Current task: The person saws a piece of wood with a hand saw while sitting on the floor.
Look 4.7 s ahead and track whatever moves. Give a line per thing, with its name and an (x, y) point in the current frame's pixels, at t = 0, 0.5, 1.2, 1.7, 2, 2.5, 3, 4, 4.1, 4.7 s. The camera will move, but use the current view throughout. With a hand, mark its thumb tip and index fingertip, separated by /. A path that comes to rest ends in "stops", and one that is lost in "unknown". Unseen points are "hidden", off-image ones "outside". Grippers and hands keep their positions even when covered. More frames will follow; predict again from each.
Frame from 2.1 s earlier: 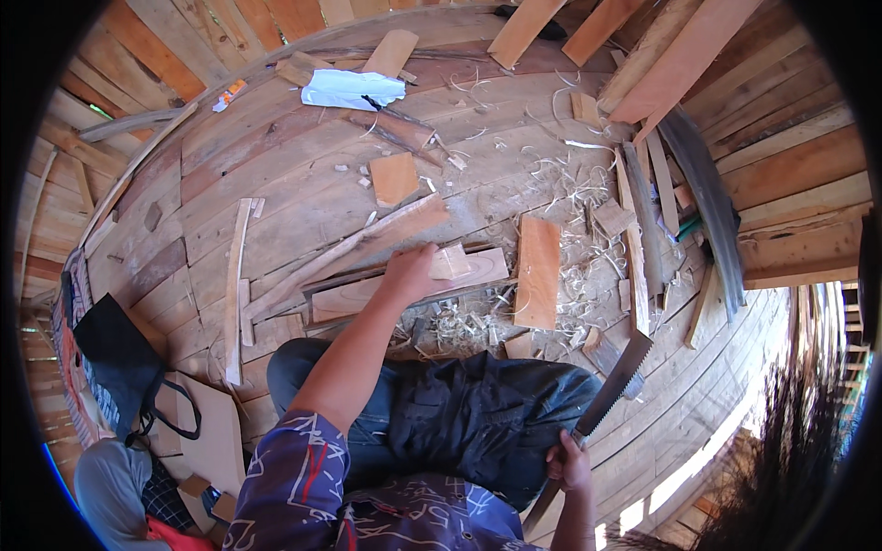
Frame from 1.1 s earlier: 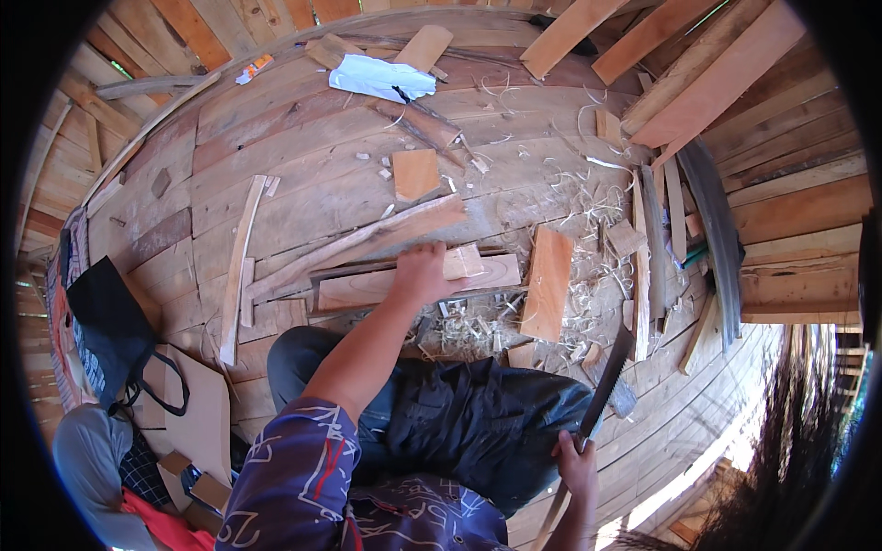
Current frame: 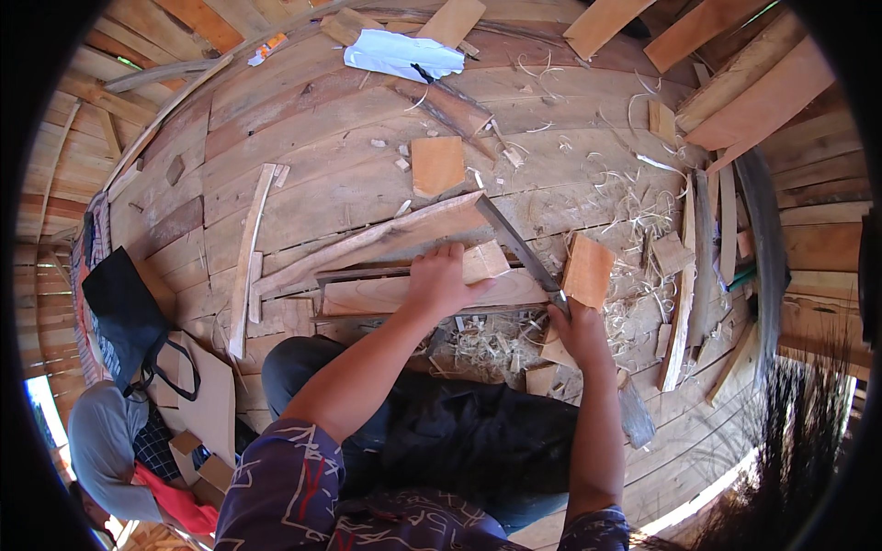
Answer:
hand saw with long wooden handle: (543, 278) (537, 280) (524, 280) (556, 275) (560, 290) (532, 282) (610, 317) (609, 352) (608, 351) (598, 335)
small pale rectangular wood piece: (474, 264) (477, 262) (474, 260) (481, 264) (489, 283) (484, 278) (499, 277) (578, 290) stops
long pinkish plank with bark edges: (408, 295) (408, 295) (408, 295) (408, 295) (408, 295) (408, 295) (421, 292) (512, 295) (512, 296) (520, 300)
left hand: (489, 283)/(456, 254) (494, 279)/(458, 254) (492, 275)/(456, 252) (493, 280)/(461, 250) (497, 314)/(477, 257) (491, 310)/(470, 253) (504, 310)/(483, 253) (579, 319)/(567, 268) (581, 318)/(569, 267) (584, 312)/(575, 272)
right hand: (551, 309)/(563, 307) (550, 314)/(561, 315) (534, 312)/(545, 315) (566, 310)/(576, 313) (568, 317)/(578, 315) (545, 315)/(552, 311) (607, 333)/(616, 328) (600, 384)/(607, 381) (598, 383)/(605, 379) (592, 373)/(598, 366)

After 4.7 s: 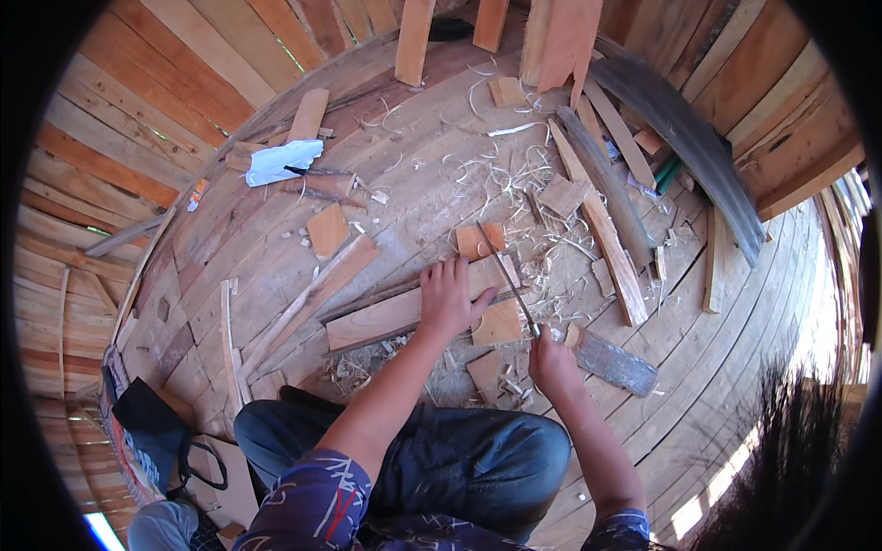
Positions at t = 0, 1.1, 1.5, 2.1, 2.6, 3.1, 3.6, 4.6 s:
hand saw with long wooden handle: (522, 304) (525, 300) (527, 301) (531, 309) (524, 299) (522, 292) (520, 281) (541, 322)
right hand: (535, 342)/(540, 333) (534, 337)/(541, 327) (537, 335)/(541, 326) (538, 344)/(543, 331) (533, 334)/(538, 322) (533, 327)/(537, 315) (527, 316)/(534, 307) (546, 353)/(551, 344)

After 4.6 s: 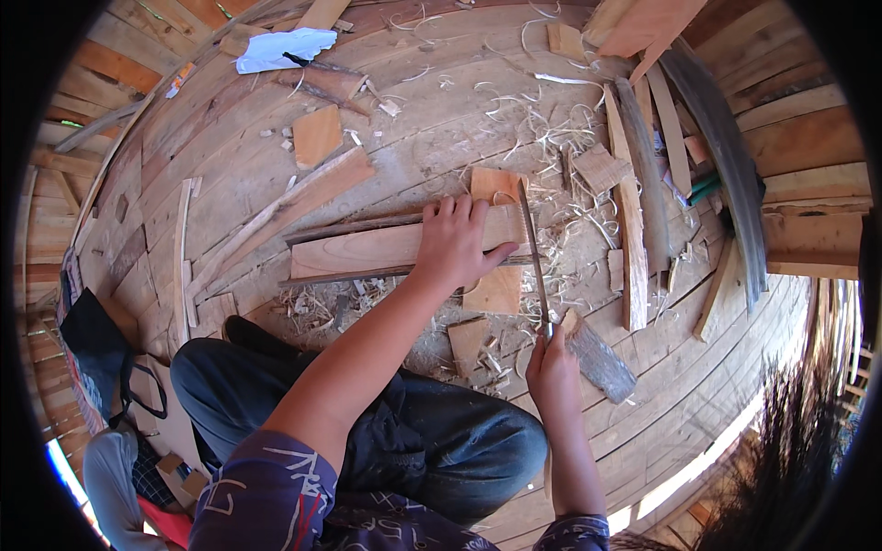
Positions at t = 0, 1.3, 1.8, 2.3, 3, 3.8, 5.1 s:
hand saw with long wooden handle: (543, 300) (551, 322) (575, 419) (588, 421) (683, 272) (727, 287) (594, 371)
small pale rectangular wood piece: (493, 227) (499, 232) (492, 231) (473, 311) (536, 326) stops
small brown square wood piece: (673, 275) (673, 275) (673, 275) (673, 275) (673, 277) (674, 299) (497, 430)
left hand: (509, 245)/(479, 211) (509, 251)/(485, 213) (491, 251)/(483, 207) (461, 324)/(470, 282) (575, 451)/(593, 456) outside (361, 273)/(351, 226)
right hand: (540, 337)/(547, 328) (549, 356)/(557, 348) (551, 441)/(553, 441) (562, 435)/(559, 438) (657, 288)/(670, 296) (694, 311)/(688, 315) (545, 413)/(543, 411)

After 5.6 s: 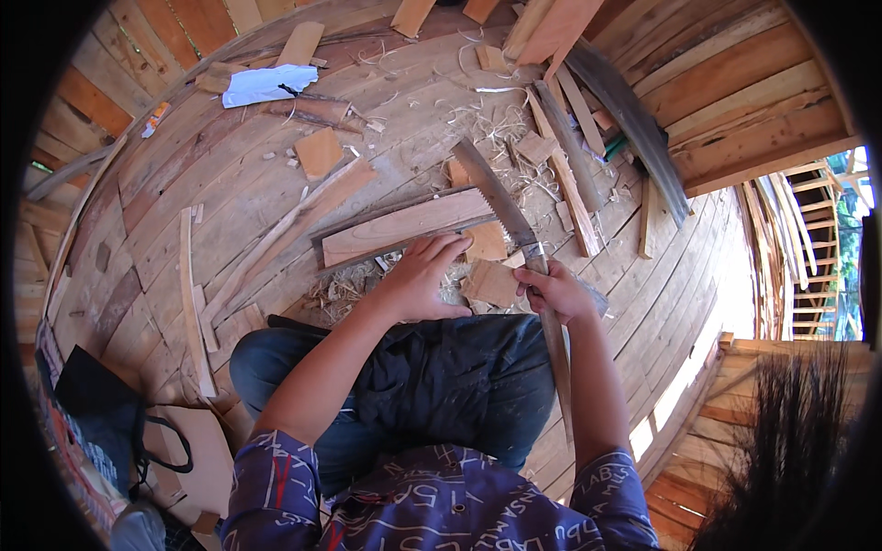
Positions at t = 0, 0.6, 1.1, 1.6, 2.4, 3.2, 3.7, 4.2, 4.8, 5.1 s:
hand saw with long wooden handle: (524, 234) (525, 250) (505, 277) (509, 281) (523, 276) (513, 286) (508, 289) (591, 271) (543, 240) (524, 229)
small brown square wood piece: (492, 282) (473, 287) (475, 307) (484, 320) (488, 299) (479, 320) (477, 299) (463, 262) (479, 196) (481, 200)
left hand: (464, 307)/(466, 239) (463, 308)/(471, 262) (458, 319)/(482, 275) (469, 332)/(490, 289) (475, 310)/(481, 289) (472, 319)/(472, 286) (481, 325)/(460, 278) (473, 281)/(447, 241) (485, 204)/(462, 184) (484, 213)/(461, 184)
right hand: (516, 270)/(518, 277) (519, 293)/(520, 299) (505, 307)/(505, 316) (498, 313)/(499, 314) (512, 310)/(512, 317) (501, 319)/(500, 318) (499, 315)/(501, 312) (590, 298)/(565, 309) (550, 262)/(538, 277) (533, 249)/(525, 267)

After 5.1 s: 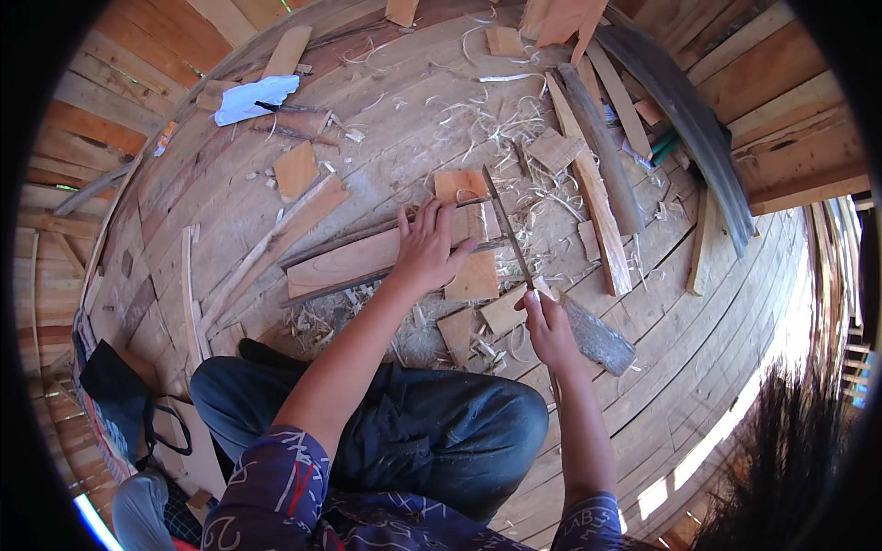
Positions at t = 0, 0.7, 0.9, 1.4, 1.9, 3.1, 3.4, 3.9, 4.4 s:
hand saw with long wooden handle: (522, 263) (503, 256) (504, 260) (508, 270) (496, 250) (508, 272) (493, 244) (499, 257) (519, 287)
right hand: (528, 293)/(522, 310) (507, 278)/(508, 294) (510, 283)/(509, 302) (509, 294)/(513, 307) (499, 275)/(503, 290) (512, 300)/(518, 316) (497, 267)/(502, 287) (503, 281)/(510, 300) (522, 312)/(527, 331)

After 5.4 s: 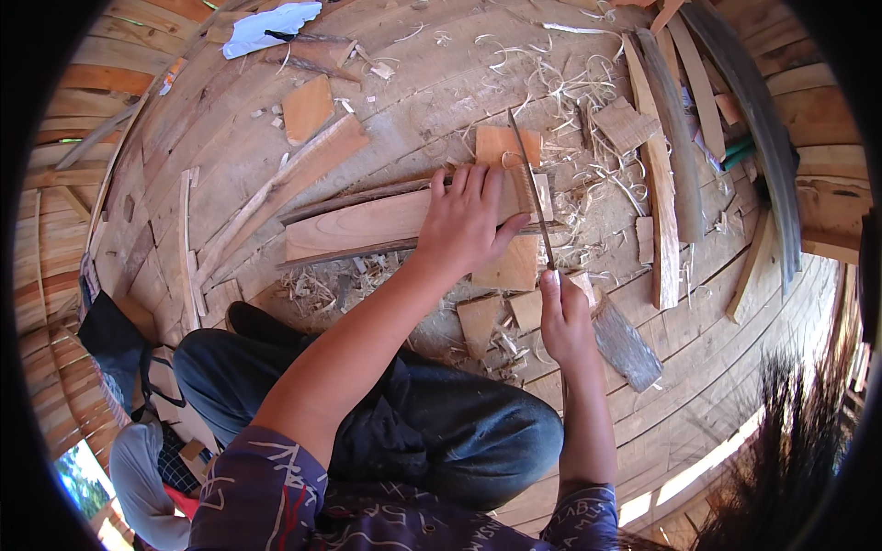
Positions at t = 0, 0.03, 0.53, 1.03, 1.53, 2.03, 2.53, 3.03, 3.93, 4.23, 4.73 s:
hand saw with long wooden handle: (547, 244) (545, 242) (546, 228) (552, 244) (561, 274) (564, 295) (559, 262) (559, 253) (564, 235) (579, 279) (566, 238)
right hand: (547, 269)/(545, 289) (547, 269)/(545, 289) (546, 260)/(547, 284) (555, 275)/(554, 303) (562, 304)/(558, 328) (561, 325)/(558, 343) (555, 287)/(555, 314) (558, 281)/(557, 307) (561, 266)/(560, 297) (577, 307)/(568, 337) (568, 267)/(562, 300)

